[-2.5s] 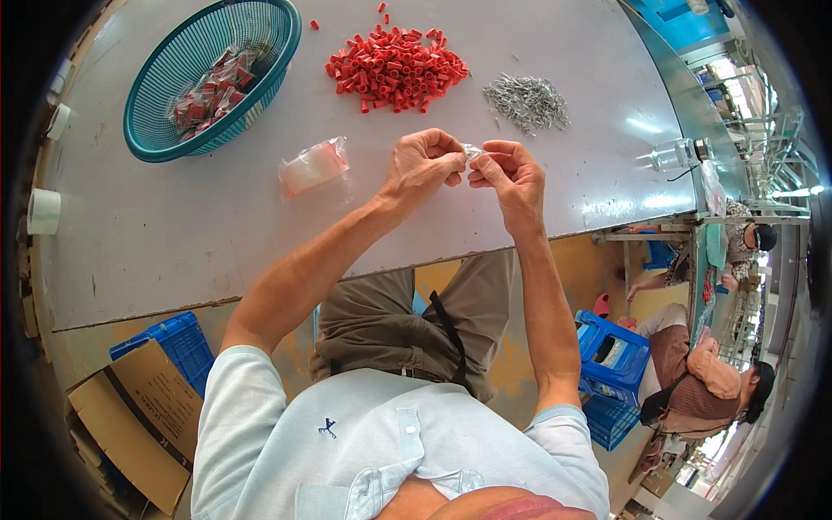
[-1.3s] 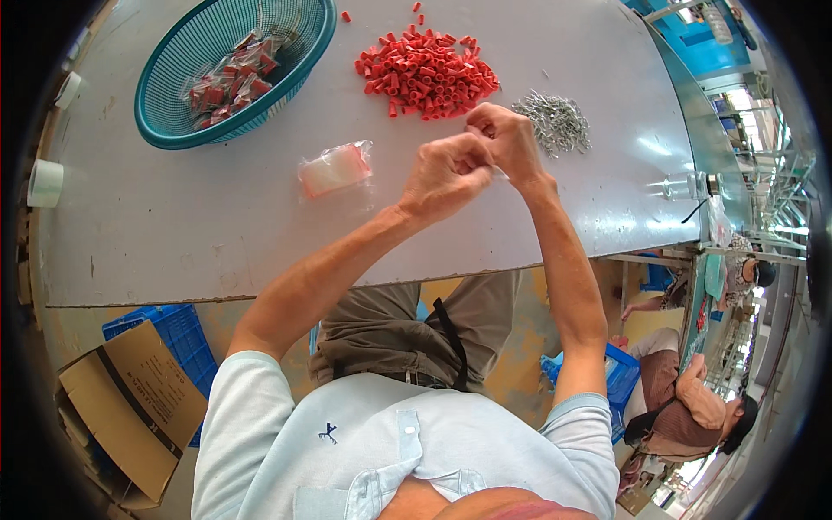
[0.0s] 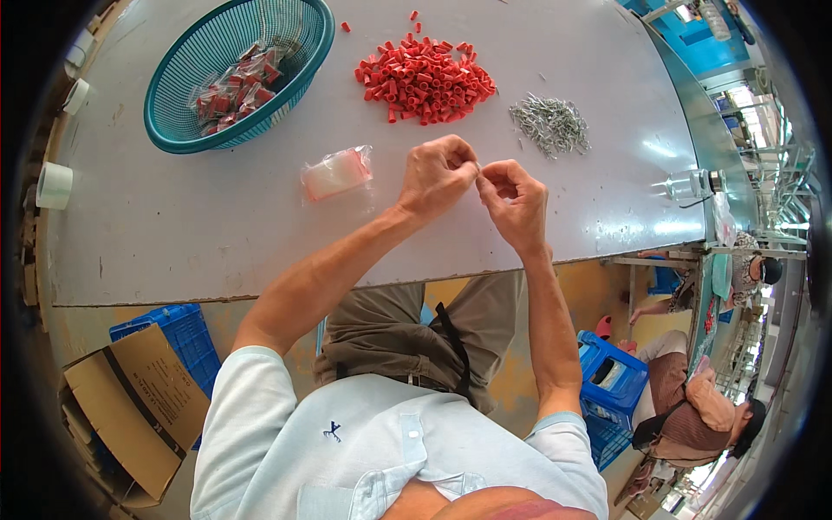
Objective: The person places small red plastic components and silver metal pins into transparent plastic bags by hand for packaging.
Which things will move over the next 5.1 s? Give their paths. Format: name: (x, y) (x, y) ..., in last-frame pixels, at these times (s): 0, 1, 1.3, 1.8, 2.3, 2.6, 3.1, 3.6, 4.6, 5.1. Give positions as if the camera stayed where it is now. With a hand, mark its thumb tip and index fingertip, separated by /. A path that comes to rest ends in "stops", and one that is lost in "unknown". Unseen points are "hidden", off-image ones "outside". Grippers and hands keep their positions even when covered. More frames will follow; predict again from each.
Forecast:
small clear plastic bag: (477, 170) (480, 154) (486, 174) (487, 173) (491, 196) (492, 190) (482, 200) (526, 225) (460, 133) hidden
small red plastic cap: hidden (493, 164) (490, 167) (487, 173) (492, 202) (487, 203) (479, 204) (520, 229) (462, 133) hidden
left hand: (473, 164)/(473, 161) (470, 156)/(469, 151) (477, 171)/(480, 165) (481, 170)/(478, 170) (488, 179)/(483, 186) (497, 190)/(494, 180) (480, 192)/(481, 190) (478, 198)/(481, 195) (493, 176)/(485, 178) (475, 235)/(471, 233)
right hand: (485, 174)/(487, 170) (498, 171)/(494, 170) (490, 172)/(488, 171) (492, 178)/(494, 175) (497, 193)/(498, 189) (506, 189)/(503, 189) (497, 196)/(493, 196) (489, 205)/(485, 203) (487, 123)/(481, 120) (430, 111)/(423, 114)

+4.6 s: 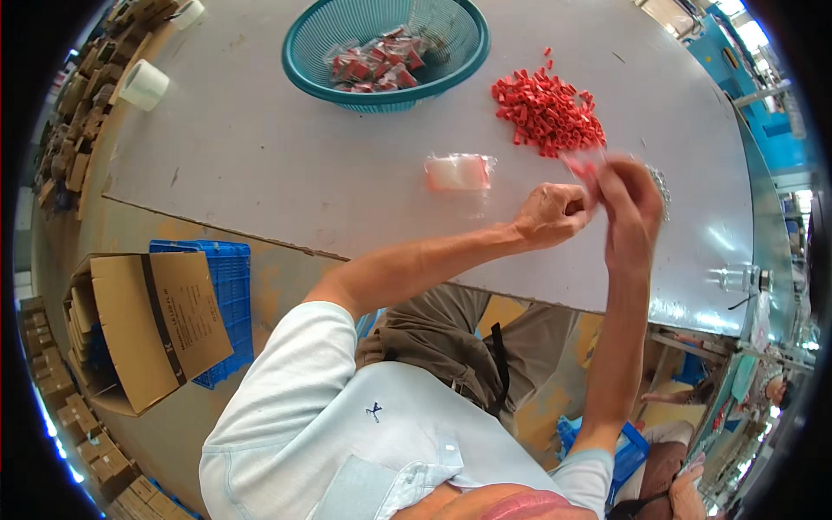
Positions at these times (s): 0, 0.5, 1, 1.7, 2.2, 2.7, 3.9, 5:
small clear plastic bag: hidden hidden hidden hidden hidden (487, 177) (573, 223) (574, 206)
left hand: (588, 216)/(581, 216) (560, 264)/(558, 261) (485, 172)/(487, 166) (453, 181)/(456, 161) (457, 191)/(460, 170) (459, 185)/(458, 167) (561, 220)/(580, 200) (569, 211)/(564, 208)
right hand: (606, 168)/(601, 163) (557, 142)/(549, 143) (573, 219)/(571, 214) (511, 194)/(506, 192) (480, 176)/(485, 174) (504, 171)/(499, 173) (582, 227)/(592, 212) (581, 211)/(578, 204)

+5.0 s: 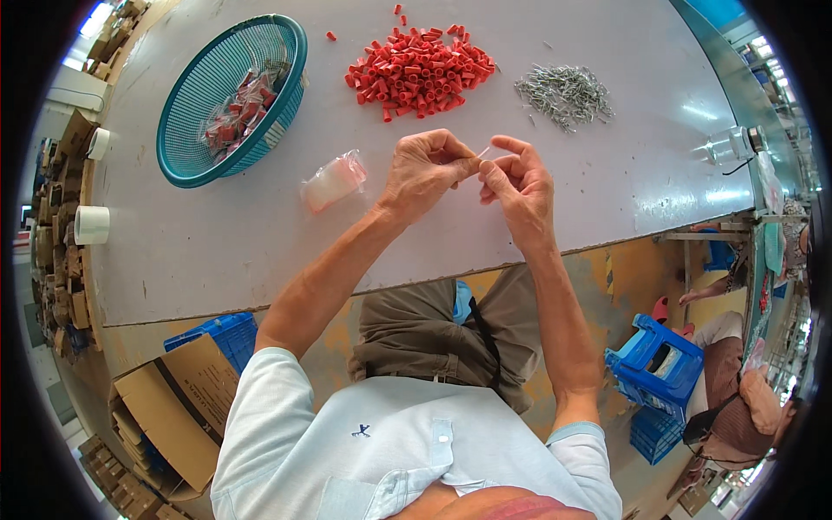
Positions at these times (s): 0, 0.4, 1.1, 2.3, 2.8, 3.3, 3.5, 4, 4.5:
few silver metal pins: hidden hidden hidden hidden hidden (553, 112) (558, 110) (491, 143) (483, 142)
left hand: (476, 164)/(471, 163) (475, 165)/(473, 162) (491, 170)/(481, 168) (476, 154)/(479, 148) (478, 151)/(480, 146) (479, 151)/(479, 143) (476, 146)/(475, 140) (471, 138)/(467, 136) (474, 144)/(473, 143)
right hand: (486, 160)/(485, 152) (500, 156)/(497, 160) (499, 161)/(496, 167) (565, 133)/(572, 122) (555, 117)/(557, 114) (555, 111)/(553, 111) (564, 105)/(558, 105) (504, 142)/(495, 134) (489, 147)/(486, 140)

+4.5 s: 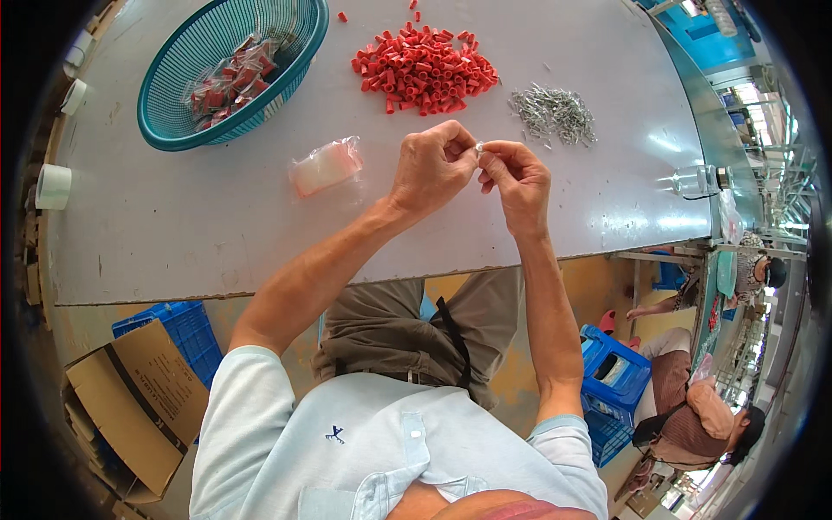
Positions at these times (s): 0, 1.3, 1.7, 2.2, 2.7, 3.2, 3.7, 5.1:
small clear plastic bag: (477, 151) (483, 151) (485, 160) (480, 161) (496, 189) (480, 161) (469, 138) (467, 135)
left hand: (470, 150)/(469, 149) (473, 152)/(471, 150) (477, 157)/(474, 156) (475, 157)/(472, 159) (486, 187)/(486, 186) (467, 157)/(468, 158) (459, 136)/(456, 134) (458, 135)/(456, 133)
right hand: (485, 155)/(483, 148) (486, 156)/(484, 154) (493, 155)/(494, 155) (492, 163)/(492, 151) (464, 120)/(463, 103) (471, 117)/(470, 111) (490, 151)/(494, 138) (489, 135)/(495, 127)

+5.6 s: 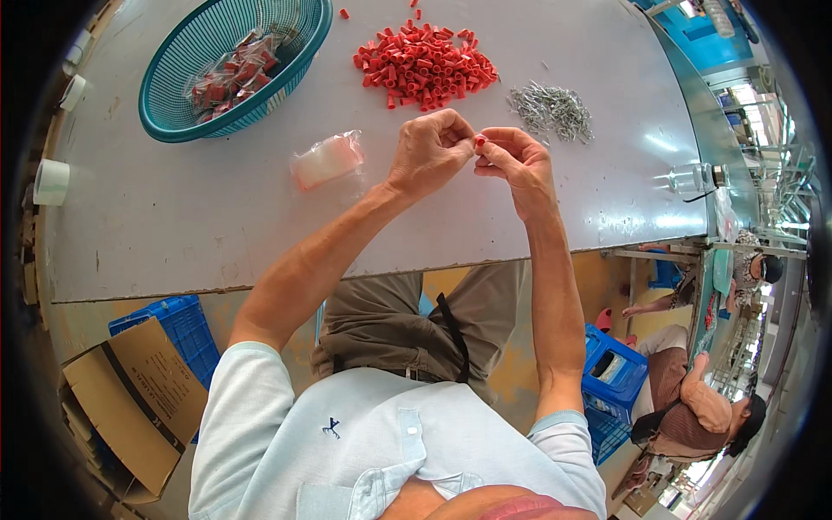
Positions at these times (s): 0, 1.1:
small clear plastic bag: (474, 143) (477, 166)
small red plastic cap: (480, 140) (485, 165)
left hand: (469, 139)/(470, 137) (482, 145)/(477, 156)
right hand: (487, 138)/(482, 135) (495, 156)/(493, 161)

